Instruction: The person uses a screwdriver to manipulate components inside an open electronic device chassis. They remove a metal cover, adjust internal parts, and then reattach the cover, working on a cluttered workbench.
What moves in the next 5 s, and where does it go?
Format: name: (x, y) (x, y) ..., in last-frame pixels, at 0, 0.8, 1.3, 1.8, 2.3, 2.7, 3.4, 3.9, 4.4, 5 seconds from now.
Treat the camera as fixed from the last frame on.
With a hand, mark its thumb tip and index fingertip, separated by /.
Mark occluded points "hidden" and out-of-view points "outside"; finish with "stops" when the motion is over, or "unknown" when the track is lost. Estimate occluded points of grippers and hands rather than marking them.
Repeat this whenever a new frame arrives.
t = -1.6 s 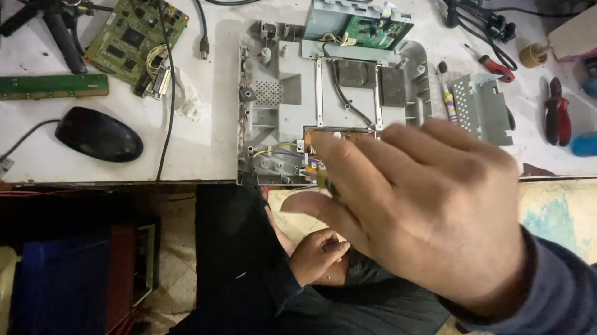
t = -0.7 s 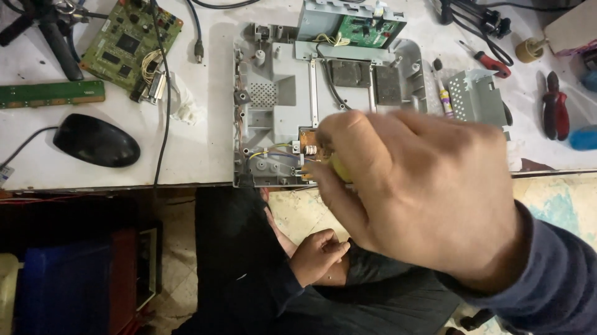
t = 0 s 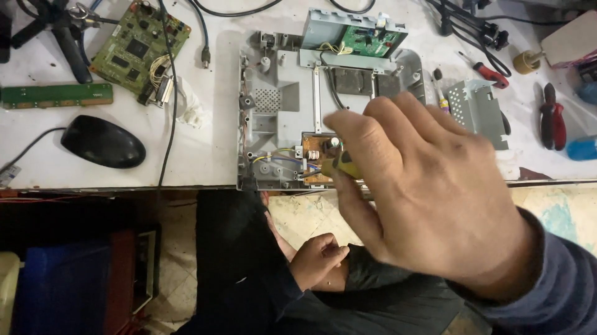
yellow-handled screwdriver: (340, 166) (483, 151) outside (558, 247) (507, 245) (536, 251) (475, 227) (556, 162) (524, 182) (521, 173)
left hand: (348, 248)/(333, 258) (343, 246)/(330, 257) (354, 252)/(328, 257) (390, 265)/(394, 246) (494, 330)/(524, 278) outside/(450, 298) (346, 254)/(341, 249) (344, 253)/(341, 246) (345, 255)/(339, 248) (349, 257)/(345, 247)
right hand: (335, 166)/(338, 122) (520, 152)/(577, 103) outside (583, 273)/outside (516, 249)/(516, 235) (563, 275)/(589, 275) (521, 225)/(570, 220) (585, 185)/outside (552, 199)/outside (543, 191)/(592, 184)

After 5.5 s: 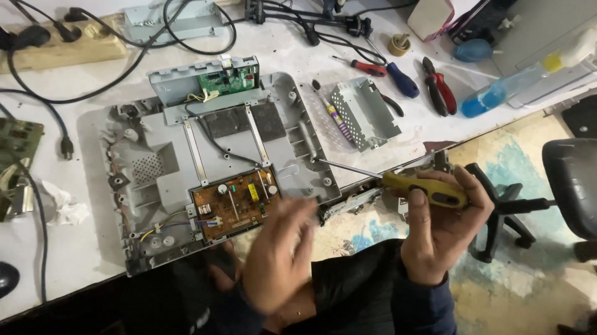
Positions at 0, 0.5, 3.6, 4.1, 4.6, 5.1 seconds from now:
yellow-handled screwdriver: (392, 181) (419, 190) hidden hidden hidden (426, 236)
left hand: (313, 226)/(312, 202) (325, 168)/(335, 162) (144, 7)/(127, 13) outside/(124, 5) (146, 16)/(145, 23) (145, 18)/(139, 21)
right hand: (421, 192)/(459, 175) (450, 206)/(495, 186) unknown

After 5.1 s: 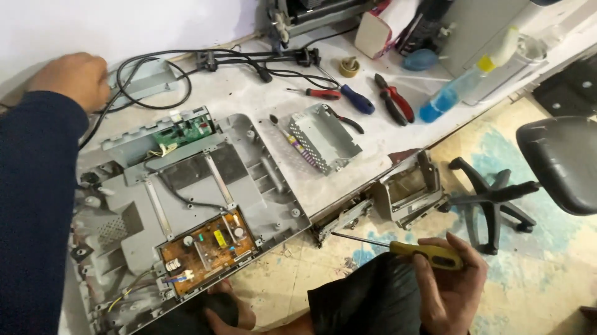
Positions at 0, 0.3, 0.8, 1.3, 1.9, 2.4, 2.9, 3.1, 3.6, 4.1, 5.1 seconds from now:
yellow-handled screwdriver: (399, 248) (412, 255) (368, 283) (346, 311) (371, 314) outside (182, 317) (181, 304) (150, 306) (136, 311) outside
small screw: hidden hidden (164, 257) (195, 301) (265, 323) outside outside (118, 326) (95, 330) outside hidden
left hand: (100, 83)/(96, 86) (82, 55)/(72, 45) (154, 259)/(163, 258) (187, 308)/(198, 300) outside outside outside outside outside outside outside
right hand: (421, 262)/(451, 239) (440, 269)/(476, 250) (423, 308)/(463, 278) outside/(436, 309) (397, 325)/(398, 305) outside/(390, 334) (217, 325)/(214, 255) (207, 308)/(204, 250) (179, 305)/(158, 262) (164, 313)/(141, 270) outside/(1, 310)

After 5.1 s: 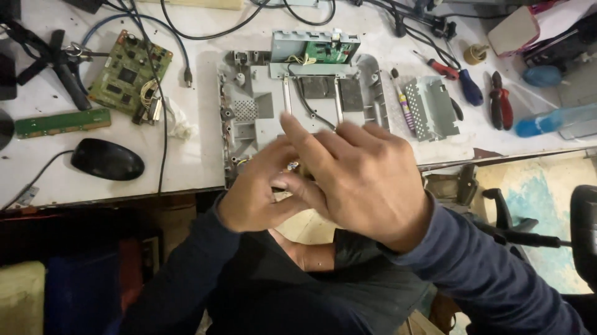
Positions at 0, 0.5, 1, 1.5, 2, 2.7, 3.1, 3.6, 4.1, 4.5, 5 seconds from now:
yellow-handled screwdriver: (303, 171) (296, 164) (309, 176) (319, 177) (404, 221) (461, 250) (444, 236) (449, 247) (446, 178) (427, 215) (421, 211)
blue and brown wires with white connector: (274, 160) (274, 160) (274, 160) hidden hidden (294, 169) (289, 167) (287, 168) (294, 159) (294, 161) (291, 169)
left hand: (314, 186)/(314, 186) (299, 171)/(302, 165) (265, 154)/(271, 141) (282, 169)/(284, 159) (280, 168)/(282, 158) (300, 169)/(294, 162) (291, 165)/(287, 165) (285, 161)/(287, 159) (299, 165)/(291, 164) (298, 166)/(301, 156) (301, 174)/(299, 168)
right hand: (280, 179)/(287, 119) (288, 163)/(299, 147) (287, 174)/(305, 140) (296, 157)/(317, 151) (303, 159)/(319, 139) (476, 256)/(467, 258) (454, 242)/(447, 246) (461, 252)/(450, 252) (466, 201)/(465, 194) (443, 235)/(440, 227) (436, 233)/(433, 224)

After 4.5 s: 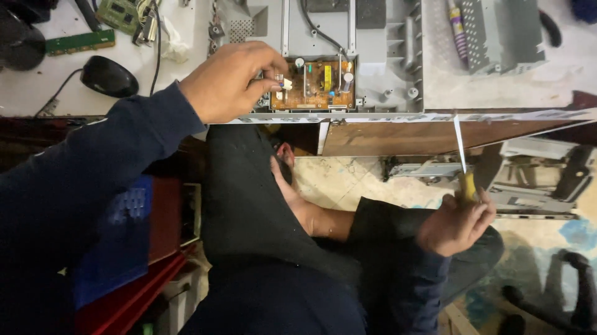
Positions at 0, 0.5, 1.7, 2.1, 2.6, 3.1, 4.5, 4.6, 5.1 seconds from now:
yellow-handled screwdriver: (466, 177) (457, 173) (461, 176) (458, 175) (458, 175) (458, 179) (445, 70) stops
blue and brown wires with white connector: (282, 84) (283, 94) (281, 94) (277, 93) (276, 94) (277, 96) (254, 83) (256, 85) (265, 85)
left hand: (275, 83)/(282, 71) (279, 94)/(280, 88) (283, 96)/(275, 87) (277, 97)/(262, 92) (275, 93)/(263, 89) (272, 98)/(268, 92) (302, 196)/(307, 191) (303, 196)/(308, 192) (306, 203)/(304, 201)
right hand: (484, 205)/(484, 195) (476, 202)/(476, 191) (475, 205)/(474, 190) (474, 202)/(471, 189) (473, 202)/(469, 188) (465, 197)/(471, 189) (256, 97)/(260, 86) (257, 98)/(262, 88) (272, 94)/(269, 84)

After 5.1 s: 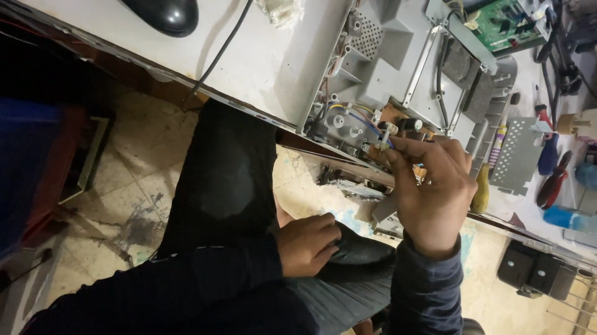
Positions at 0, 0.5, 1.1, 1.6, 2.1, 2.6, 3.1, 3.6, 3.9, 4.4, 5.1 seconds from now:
perforated metal cover: (518, 156) (518, 156) (518, 156) (518, 156) (518, 156) (518, 156) (585, 172) (472, 191) (449, 175) (431, 149) (449, 136)
blue and brown wires with white connector: (375, 129) (375, 130) (375, 127) (366, 121) (366, 121) (366, 121) (366, 121) (381, 110) (374, 105) (376, 89) (380, 88)
left hand: (336, 250)/(331, 246) (336, 251)/(331, 246) (337, 250)/(328, 246) (338, 244)/(330, 243) (367, 252)/(373, 246) (382, 187)/(392, 170) (376, 220)/(391, 197) (384, 112)/(393, 117) (370, 109)/(375, 118) (384, 99)/(394, 100) (387, 100)/(395, 97)
right hand: (388, 151)/(398, 144) (385, 150)/(397, 144) (382, 147)/(393, 142) (486, 184)/(498, 177) (478, 241)/(485, 235) (536, 215)/(553, 209) outside (507, 249)/(533, 195) (501, 205)/(494, 164) (469, 171)/(490, 131) (452, 194)/(512, 122)

